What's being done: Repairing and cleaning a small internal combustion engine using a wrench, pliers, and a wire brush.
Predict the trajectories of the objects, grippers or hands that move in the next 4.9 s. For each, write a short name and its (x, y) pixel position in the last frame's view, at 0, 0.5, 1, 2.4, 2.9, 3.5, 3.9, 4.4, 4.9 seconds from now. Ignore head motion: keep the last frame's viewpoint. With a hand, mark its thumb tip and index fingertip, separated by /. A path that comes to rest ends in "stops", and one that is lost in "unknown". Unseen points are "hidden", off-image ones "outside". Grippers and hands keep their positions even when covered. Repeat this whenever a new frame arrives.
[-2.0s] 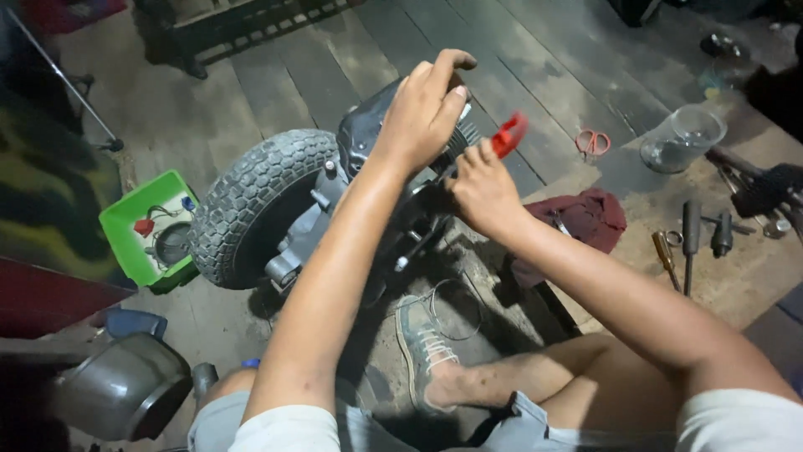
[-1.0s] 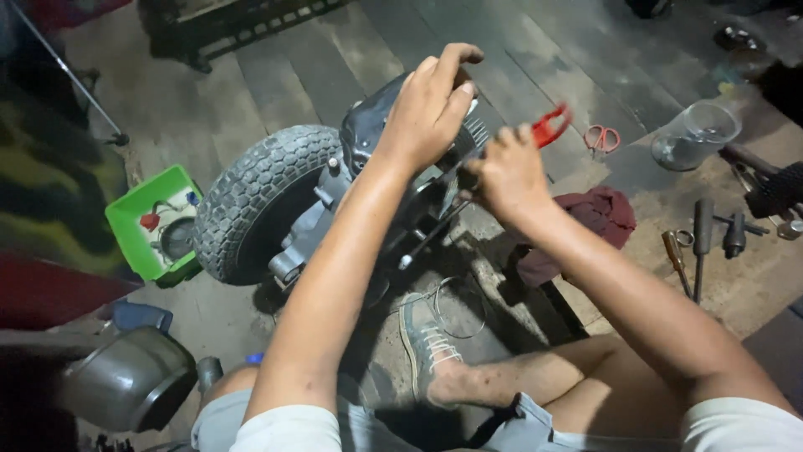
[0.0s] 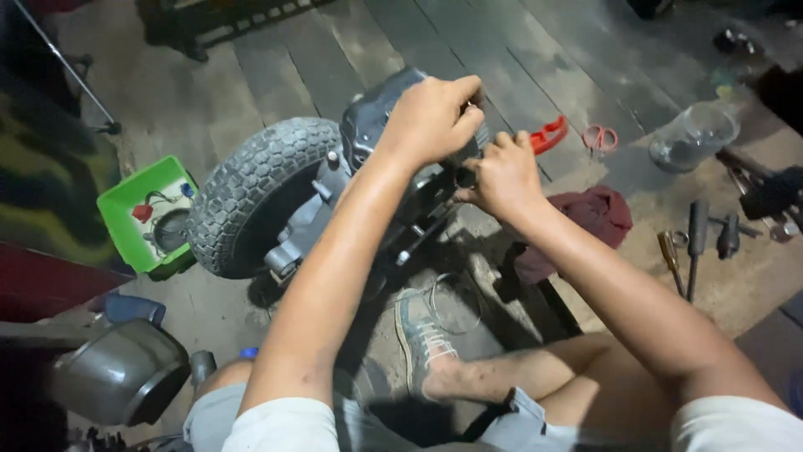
wire brush with red handle: (504, 157) (511, 184) (442, 226) (428, 226) (426, 212) (426, 220) (437, 227) (443, 229) (445, 161)
small engine with attached wheel: (351, 197) (351, 208) (325, 224) (344, 232) (326, 188) (329, 181) (331, 180) (326, 178) (337, 181)
left hand: (471, 112)/(470, 104) (414, 187)/(446, 169) (415, 195)/(422, 167) (393, 179)/(410, 180) (383, 168)/(404, 173) (348, 156)/(401, 165) (341, 158)/(397, 165) (351, 161)/(389, 159) (341, 161)/(311, 130)
right hand: (461, 196)/(469, 167) (462, 195)/(484, 182) (435, 225)/(437, 225) (417, 211)/(432, 211) (416, 205)/(433, 207) (414, 216)/(428, 215) (421, 215)/(438, 213) (422, 221)/(434, 214) (452, 176)/(438, 150)

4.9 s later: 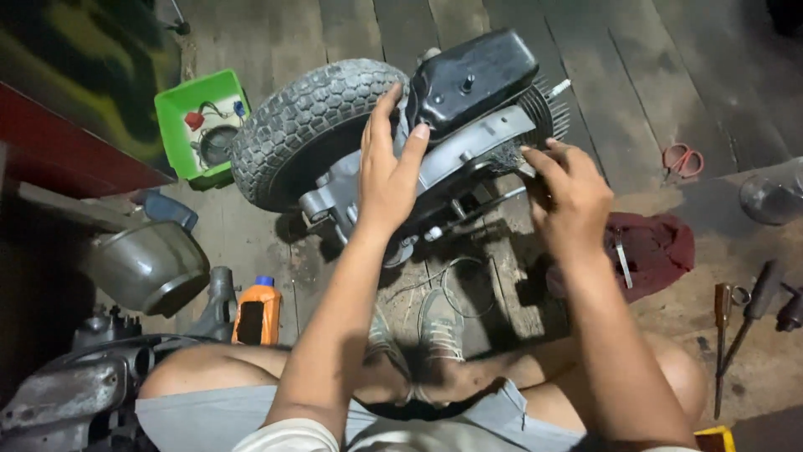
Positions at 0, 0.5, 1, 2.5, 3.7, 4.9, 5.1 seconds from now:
wire brush with red handle: (531, 163) (529, 151) (493, 156) (560, 169) (521, 94) (552, 86) (510, 121)
small engine with attached wheel: (408, 153) (405, 149) (403, 154) (424, 138) (412, 131) (419, 138) (415, 138)
left hand: (420, 133)/(396, 89) (424, 130)/(411, 96) (426, 130)/(412, 92) (475, 215)/(414, 99) (474, 199)/(400, 87) (479, 212)/(407, 97) (479, 212)/(408, 97)
right hand: (532, 181)/(528, 149) (509, 163)/(507, 144) (437, 193)/(428, 192) (559, 168)/(566, 146) (545, 53)/(562, 78) (562, 66)/(570, 83) (531, 96)/(530, 105)

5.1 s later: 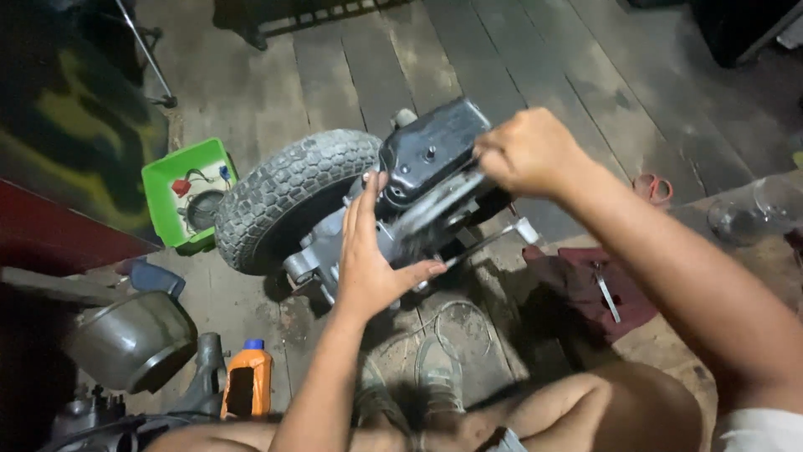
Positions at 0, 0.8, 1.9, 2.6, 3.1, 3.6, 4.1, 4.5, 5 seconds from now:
wire brush with red handle: (474, 178) (505, 150) (486, 162) (469, 186) (510, 147) (495, 157) (510, 158) (504, 174) (521, 153)
right hand: (490, 157)/(492, 162) (515, 128)/(512, 145) (507, 139)/(516, 145) (487, 158)/(496, 164) (522, 121)/(524, 139) (509, 131)/(508, 138) (521, 126)/(528, 135) (524, 138)/(527, 147) (534, 137)/(548, 148)

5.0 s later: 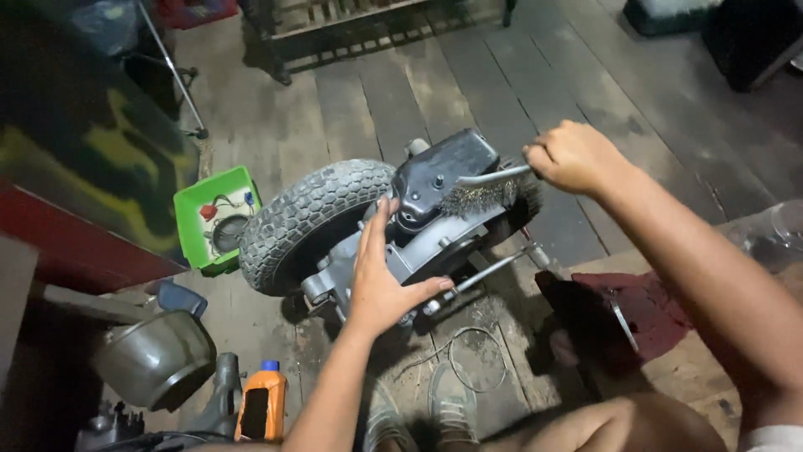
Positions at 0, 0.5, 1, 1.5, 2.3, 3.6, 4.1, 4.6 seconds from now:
wire brush with red handle: (522, 171) (487, 196) (506, 169) (495, 179) (508, 171) (431, 215) (507, 236) (552, 252)
small engine with attached wheel: (397, 234) (396, 234) (395, 234) (395, 232) (399, 233) (373, 232) stops
left hand: (454, 288)/(384, 198) (453, 285)/(385, 196) (453, 280)/(384, 195) (453, 275)/(383, 194) (452, 279)/(383, 193) (275, 274)/(316, 195) (284, 257)/(342, 203) (393, 303)/(364, 261)
right hand: (533, 156)/(549, 165) (503, 175)/(524, 180) (517, 154)/(536, 162) (506, 159)/(522, 164) (519, 153)/(534, 166) (448, 169)/(492, 172) (531, 257)/(520, 225) (552, 280)/(543, 269)

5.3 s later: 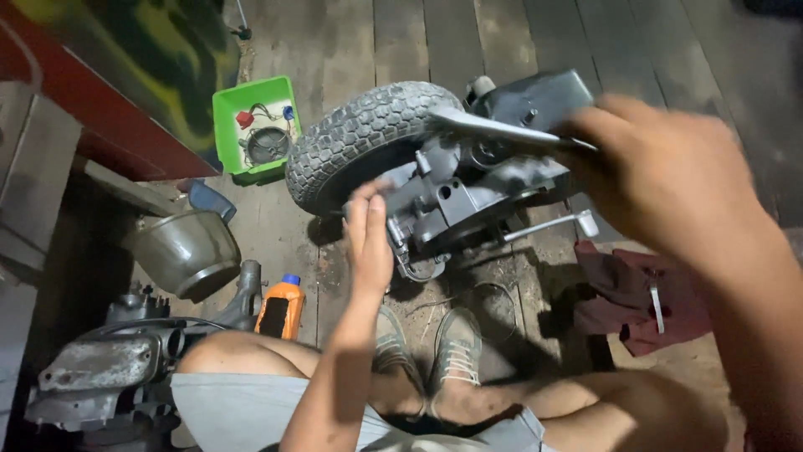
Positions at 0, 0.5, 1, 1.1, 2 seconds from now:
wire brush with red handle: (552, 141) (413, 152) (412, 169) (416, 160) (419, 161)
left hand: (376, 204)/(389, 184) (409, 197)/(405, 172) (404, 200)/(397, 184) (407, 195)/(402, 180) (413, 188)/(412, 185)
right hand: (577, 155)/(576, 126) (518, 42)/(533, 15) (545, 85)/(560, 60) (537, 85)/(556, 58) (525, 105)/(546, 75)

